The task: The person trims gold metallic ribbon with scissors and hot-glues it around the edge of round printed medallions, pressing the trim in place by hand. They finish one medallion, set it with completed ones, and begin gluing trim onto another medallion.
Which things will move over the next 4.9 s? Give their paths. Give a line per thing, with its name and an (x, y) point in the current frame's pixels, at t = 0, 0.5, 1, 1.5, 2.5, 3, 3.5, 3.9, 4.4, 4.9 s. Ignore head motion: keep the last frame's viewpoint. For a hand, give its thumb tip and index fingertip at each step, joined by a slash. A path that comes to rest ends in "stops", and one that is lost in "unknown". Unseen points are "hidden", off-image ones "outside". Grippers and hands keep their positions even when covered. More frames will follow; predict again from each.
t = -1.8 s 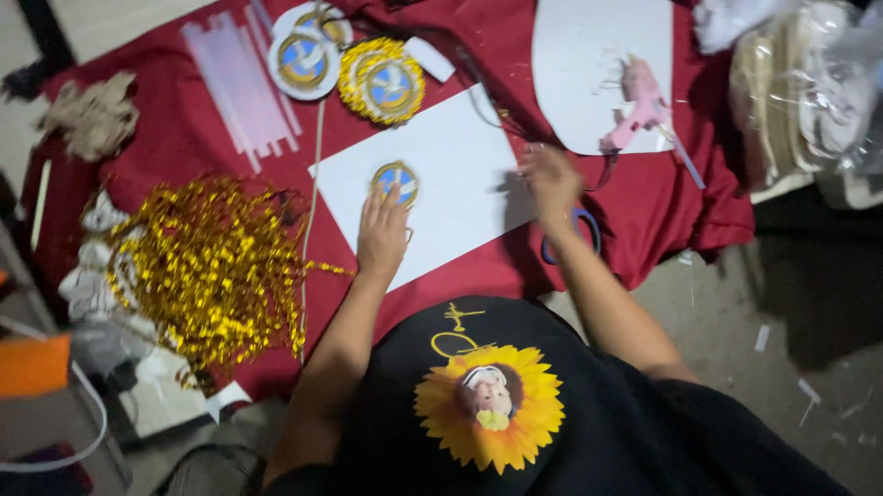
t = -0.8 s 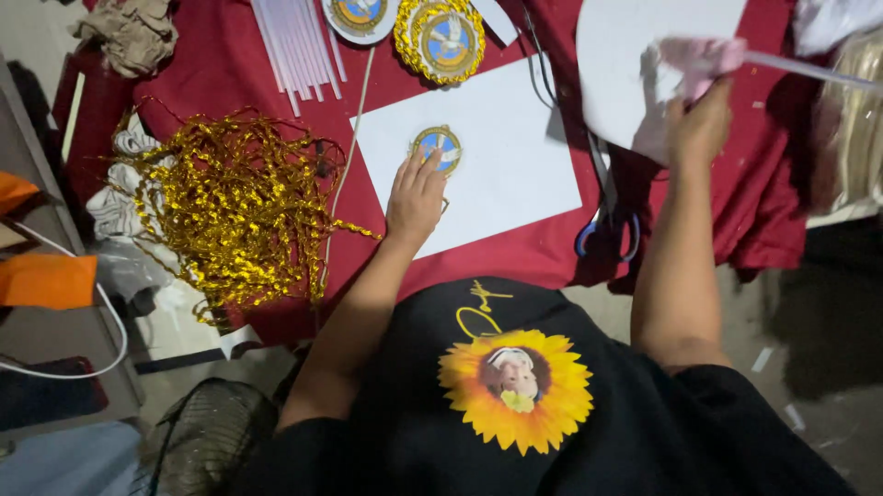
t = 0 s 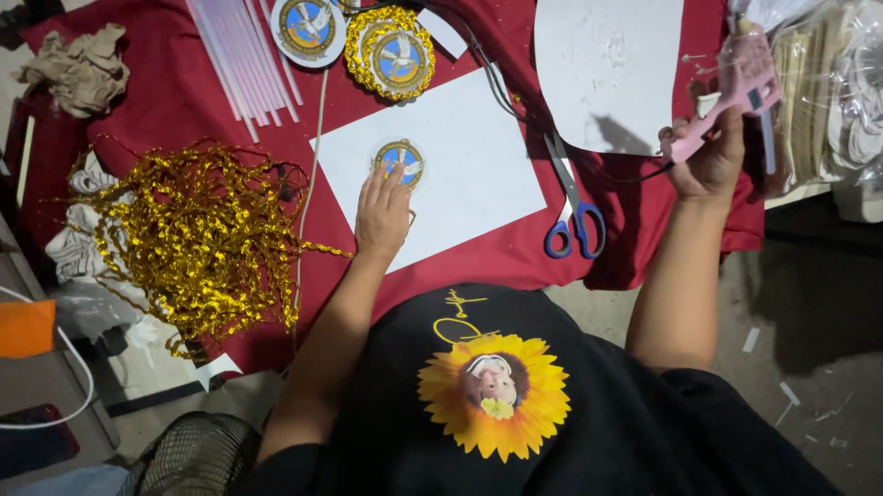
pink hot glue gun: (742, 80) (648, 68) (671, 93) (760, 101) (667, 113) (686, 127) (721, 129) (727, 128) (720, 128) (736, 132)
left hand: (408, 194)/(403, 189) (411, 195)/(405, 189) (408, 193)/(403, 187) (406, 191)/(402, 184) (607, 85)/(609, 77) (574, 68)/(580, 72) (635, 104)/(648, 65) (608, 68)/(600, 73) (648, 110)/(650, 108) (627, 100)/(625, 79)
right hand: (741, 111)/(713, 91) (644, 87)/(630, 83) (647, 119)/(664, 108) (755, 124)/(738, 105) (657, 141)/(649, 106) (672, 156)/(648, 133) (703, 166)/(691, 135) (709, 164)/(693, 136) (699, 164)/(689, 135) (712, 165)/(708, 132)

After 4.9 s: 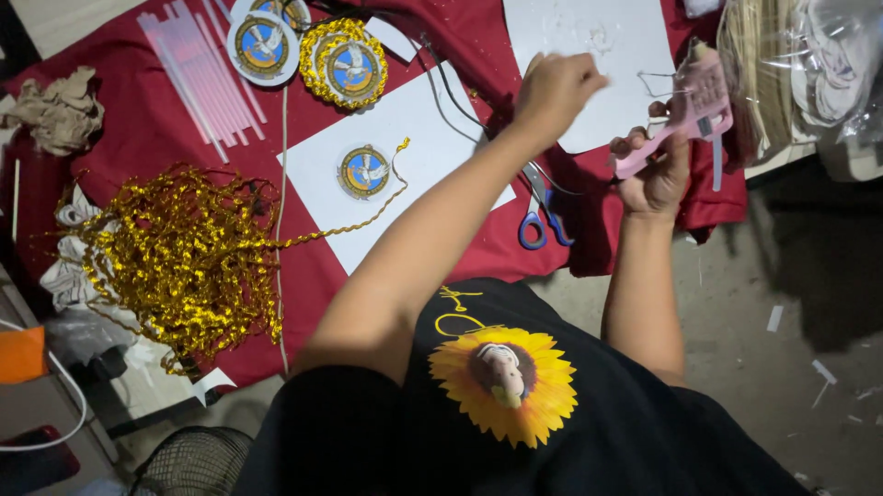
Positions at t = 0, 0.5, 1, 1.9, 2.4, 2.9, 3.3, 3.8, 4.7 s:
pink hot glue gun: (701, 99) (623, 87) (395, 114) (471, 74) (476, 81) (467, 86) (459, 88) (460, 90) (358, 121)
round printed medallion: (364, 171) (364, 171) (340, 177) (340, 175) (348, 174) (349, 174) (347, 176) (344, 178) (330, 178)
left hand: (593, 84)/(590, 65) (503, 169)/(518, 128) (394, 200)/(363, 173) (367, 174)/(366, 172) (375, 175)/(369, 174) (375, 178)/(365, 167) (385, 180)/(381, 179) (374, 188)/(369, 187) (382, 190)/(375, 195)
right hand: (685, 135)/(676, 103) (618, 113)/(616, 85) (405, 125)/(406, 122) (481, 86)/(478, 91) (488, 93)/(484, 96) (476, 96)/(477, 97) (469, 99)/(468, 106) (470, 101)/(468, 110) (365, 135)/(373, 125)

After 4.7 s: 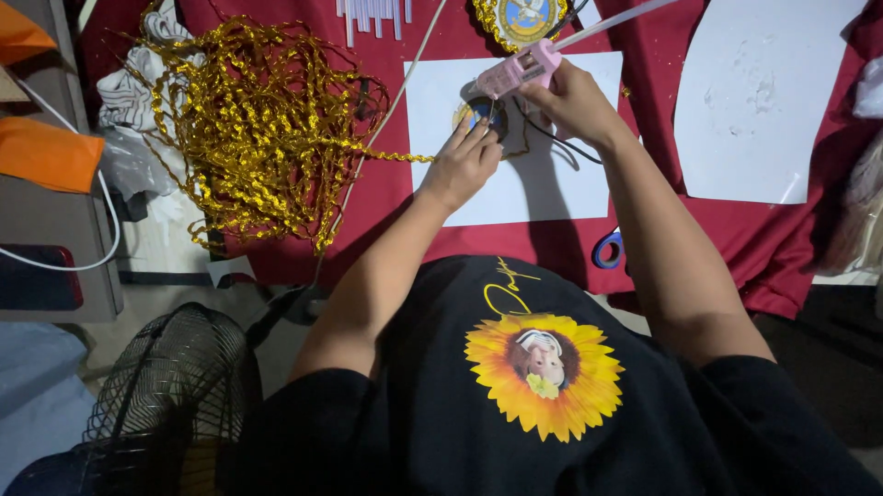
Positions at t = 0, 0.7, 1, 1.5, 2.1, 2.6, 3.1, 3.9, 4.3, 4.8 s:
pink hot glue gun: (520, 70) (512, 72) (512, 71) (522, 69) (529, 67) (538, 69) (548, 71) (554, 74) (553, 84) (613, 110)
right hand: (523, 88)/(529, 81) (519, 87)/(529, 85) (521, 87)/(531, 84) (527, 84)/(538, 82) (534, 83)/(548, 86) (543, 85)/(557, 87) (551, 86)/(561, 91) (553, 90)/(568, 98) (552, 103)/(564, 84) (610, 135)/(618, 110)

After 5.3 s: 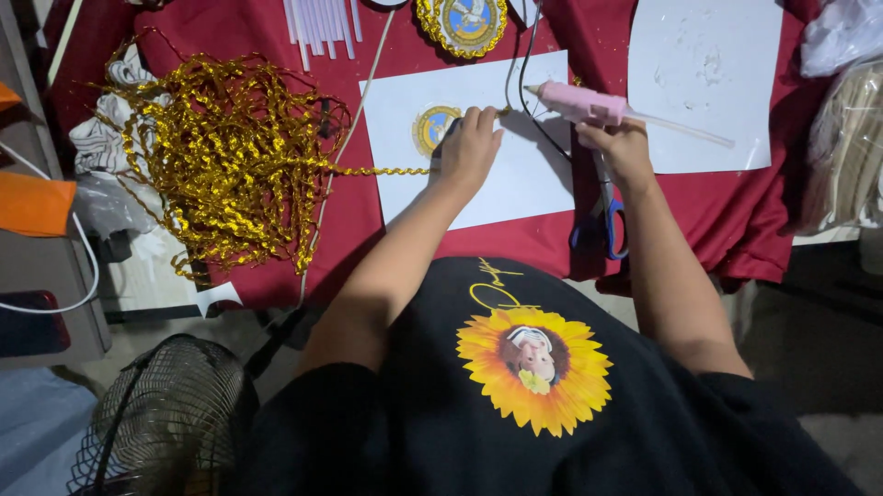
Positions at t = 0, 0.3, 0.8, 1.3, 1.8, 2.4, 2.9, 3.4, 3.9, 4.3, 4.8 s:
pink hot glue gun: (585, 105) (599, 82) (577, 92) (576, 92) (590, 86) stops
gold metallic ribbon strand: (411, 171) (415, 174) (437, 185) (434, 182) (431, 184) (447, 142) (477, 131) (467, 124) (461, 126) (464, 97) (471, 97)
left hand: (502, 132)/(492, 111) (495, 139)/(496, 136) (437, 160)/(435, 155) (426, 153)/(425, 150) (436, 151)/(444, 156) (430, 163)/(431, 168) (463, 138)/(475, 135) (449, 130)/(450, 127) (451, 123)/(451, 120) (460, 88)/(453, 87) (470, 86)/(459, 87)
right hand: (579, 131)/(586, 106) (591, 109)/(597, 100) (570, 117)/(583, 94) (572, 128)/(589, 99) (531, 169)/(533, 164) (492, 117)/(494, 117) (496, 111)/(499, 111) (510, 92)/(492, 109) (480, 117)/(477, 113) (483, 96)/(481, 97) (487, 97)/(491, 95)

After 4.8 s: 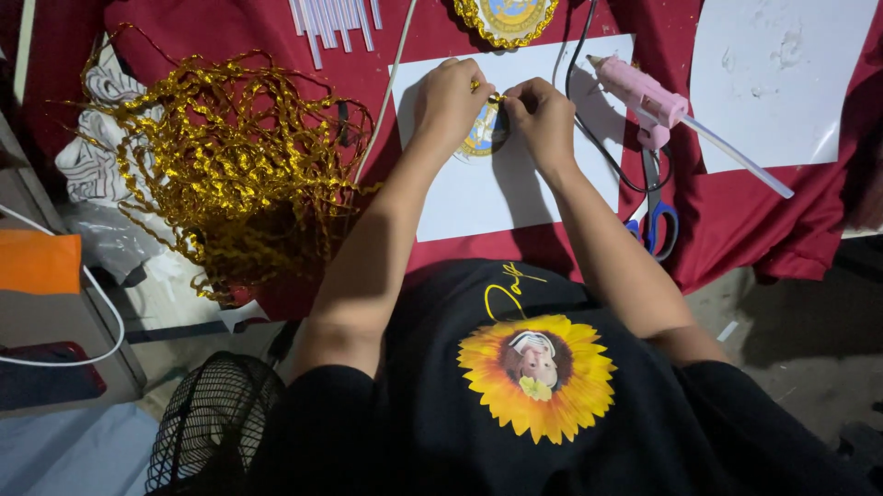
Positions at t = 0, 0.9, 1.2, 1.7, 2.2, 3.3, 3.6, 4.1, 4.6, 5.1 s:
gold metallic ribbon strand: (490, 95) (490, 91) (490, 89) (490, 88) (481, 86) (477, 88) (475, 88) (467, 90) (460, 97) (458, 99)
left hand: (491, 89)/(478, 88) (490, 81)/(477, 81) (490, 78)/(477, 79) (488, 75)/(470, 86) (480, 75)/(464, 83) (476, 78)/(458, 90) (474, 80)/(454, 93) (458, 91)/(452, 98) (450, 93)/(449, 100) (453, 92)/(442, 95)
right hand: (510, 99)/(515, 97) (505, 101)/(511, 98) (509, 116)/(503, 96) (509, 115)/(500, 92) (507, 120)/(495, 88) (509, 125)/(492, 86) (507, 121)/(491, 81) (504, 122)/(481, 87) (493, 127)/(477, 89) (495, 124)/(469, 95)

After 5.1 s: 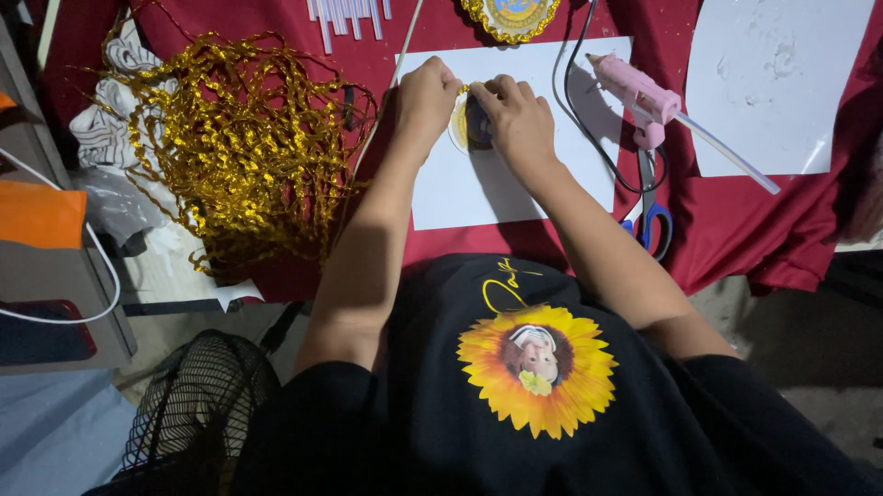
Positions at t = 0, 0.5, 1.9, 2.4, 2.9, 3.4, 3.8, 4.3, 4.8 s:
left hand: (459, 82)/(448, 85) (456, 91)/(448, 94) (457, 93)/(444, 92) (455, 94)/(443, 94) (452, 93)/(445, 95) (460, 107)/(446, 87) (462, 112)/(443, 86) (458, 116)/(443, 88) (454, 109)/(436, 94)
right hand: (498, 114)/(474, 84) (499, 116)/(474, 83) (487, 120)/(466, 88) (521, 82)/(526, 78) (646, 28)/(629, 49) (565, 80)/(560, 94) (539, 121)/(529, 94) (516, 129)/(505, 89) (508, 115)/(513, 104)

